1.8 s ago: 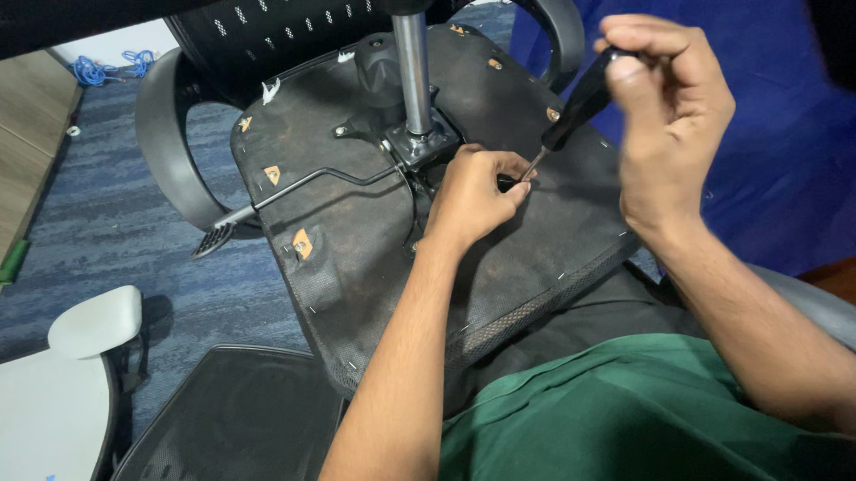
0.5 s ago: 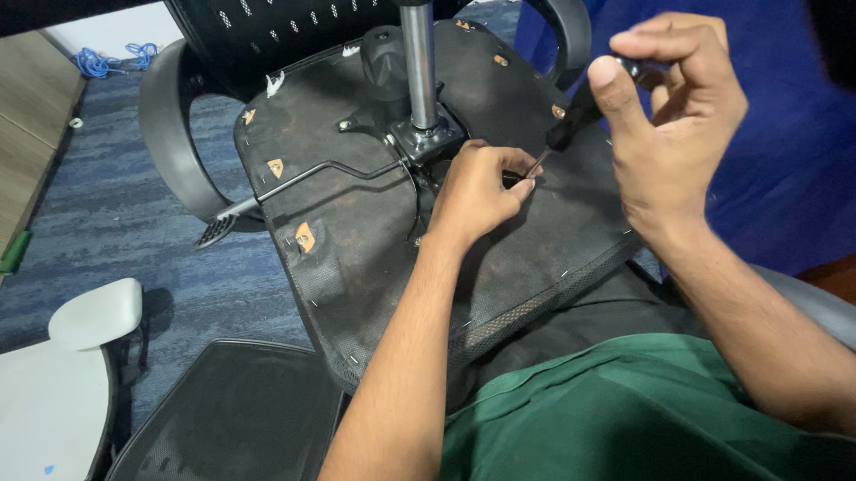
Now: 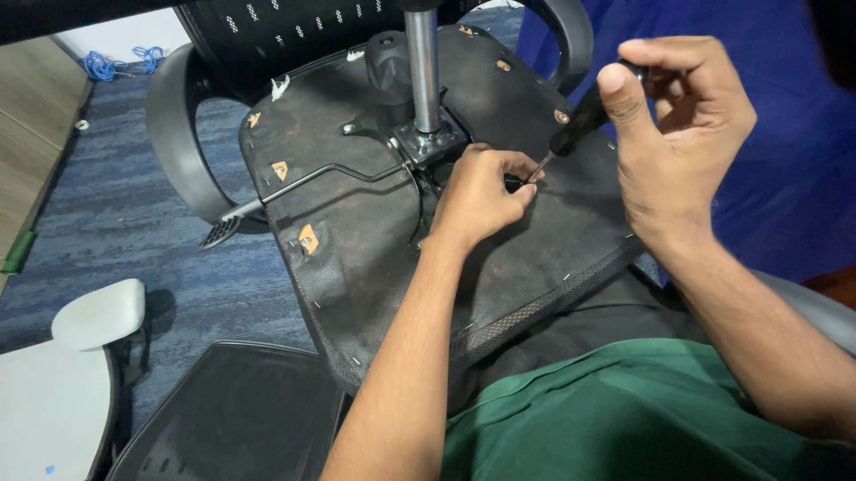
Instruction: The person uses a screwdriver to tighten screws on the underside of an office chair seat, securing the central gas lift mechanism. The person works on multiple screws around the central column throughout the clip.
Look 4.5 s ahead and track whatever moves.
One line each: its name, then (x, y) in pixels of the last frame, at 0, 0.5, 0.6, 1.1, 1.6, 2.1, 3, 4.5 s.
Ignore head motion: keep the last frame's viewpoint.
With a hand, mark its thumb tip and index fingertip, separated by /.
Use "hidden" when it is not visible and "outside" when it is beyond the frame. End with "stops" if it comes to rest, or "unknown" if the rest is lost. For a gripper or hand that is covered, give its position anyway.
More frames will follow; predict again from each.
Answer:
black-handled screwdriver: (579, 124) (584, 114) (587, 114) (581, 119) (588, 120) (590, 124) (569, 139) (571, 137)
right hand: (606, 72)/(630, 55) (622, 66)/(646, 46) (636, 72)/(648, 55) (629, 68)/(640, 52) (627, 61)/(653, 50) (622, 66)/(647, 64) (572, 119)/(609, 97) (605, 95)/(619, 82)

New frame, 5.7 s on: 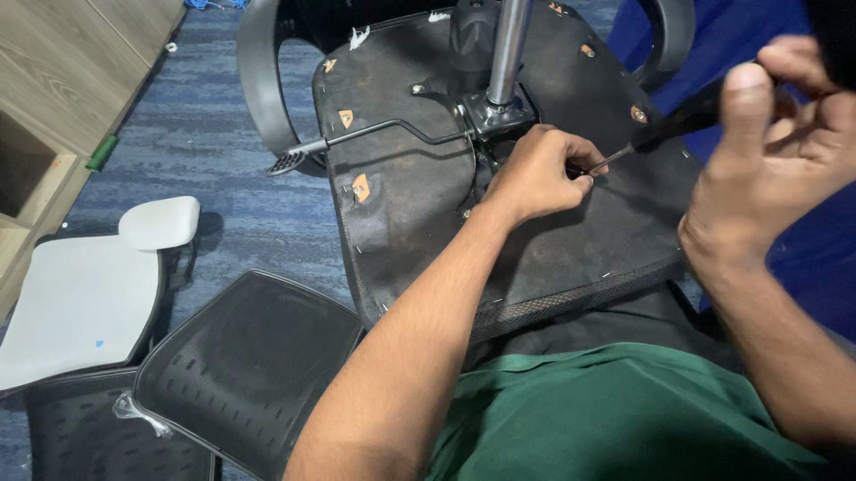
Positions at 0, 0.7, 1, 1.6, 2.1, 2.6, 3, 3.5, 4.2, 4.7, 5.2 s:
left hand: (583, 180)/(603, 169) (583, 181)/(600, 170) (585, 181)/(603, 169) (590, 179)/(603, 169) (590, 179)/(603, 168) (590, 177)/(602, 169) (589, 176)/(602, 166) (595, 176)/(602, 166) (590, 178)/(601, 167) (591, 177)/(601, 166) (600, 175)/(606, 164)
right hand: (742, 86)/(762, 77) (748, 80)/(753, 84) (733, 103)/(759, 82) (748, 86)/(759, 85) (758, 69)/(767, 69) (754, 83)/(766, 78) (774, 76)/(766, 69) (750, 78)/(767, 63) (749, 89)/(764, 70) (747, 74)/(759, 65) (706, 80)/(740, 69)

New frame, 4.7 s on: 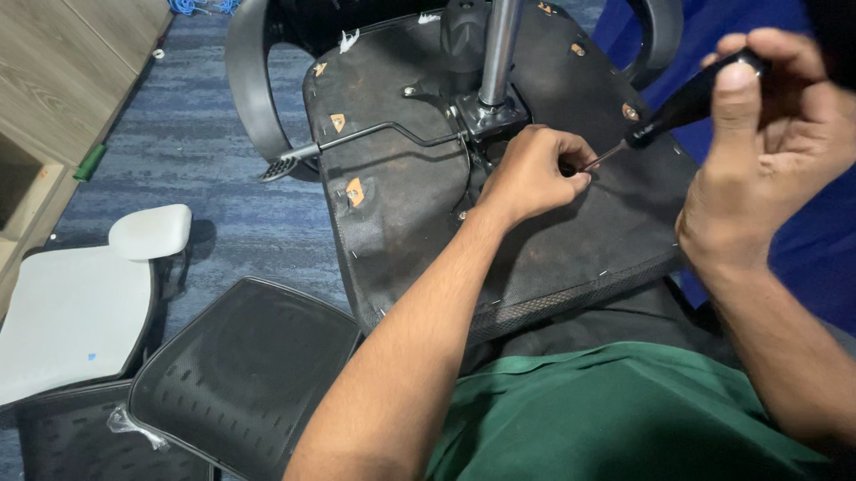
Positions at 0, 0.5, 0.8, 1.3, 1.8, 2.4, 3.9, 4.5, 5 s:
black-handled screwdriver: (670, 115) (667, 121) (666, 114) (657, 113) (658, 120) (657, 116) (659, 119) (657, 103) (668, 108)
left hand: (584, 178)/(593, 167) (592, 175)/(598, 165) (592, 176)/(602, 155) (591, 177)/(603, 150) (588, 179)/(605, 149) (588, 181)/(598, 162) (585, 185)/(603, 161) (591, 191)/(597, 159) (587, 191)/(589, 173)
right hand: (733, 74)/(745, 66) (694, 81)/(726, 69) (721, 78)/(728, 45) (703, 82)/(717, 41) (684, 72)/(707, 42) (679, 76)/(699, 44) (656, 73)/(721, 24) (676, 65)/(716, 9) (705, 77)/(726, 30)

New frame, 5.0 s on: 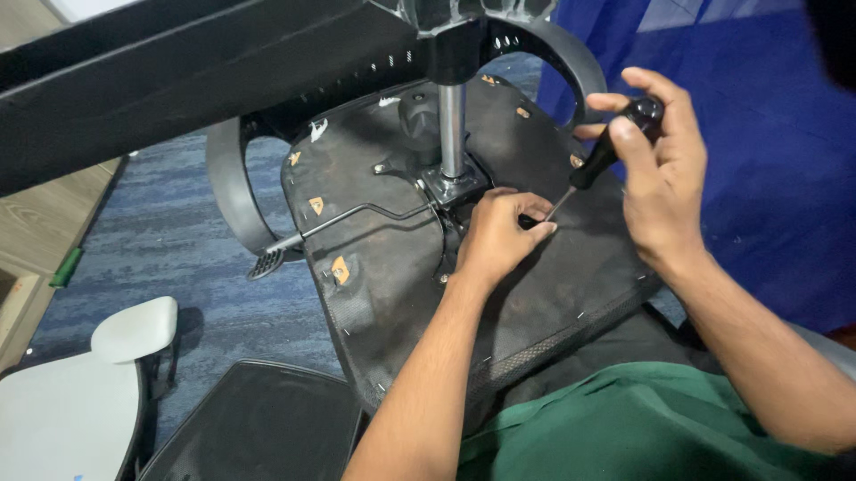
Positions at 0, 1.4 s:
black-handled screwdriver: (598, 158) (575, 146)
right hand: (622, 130)/(630, 89) (567, 151)/(569, 117)

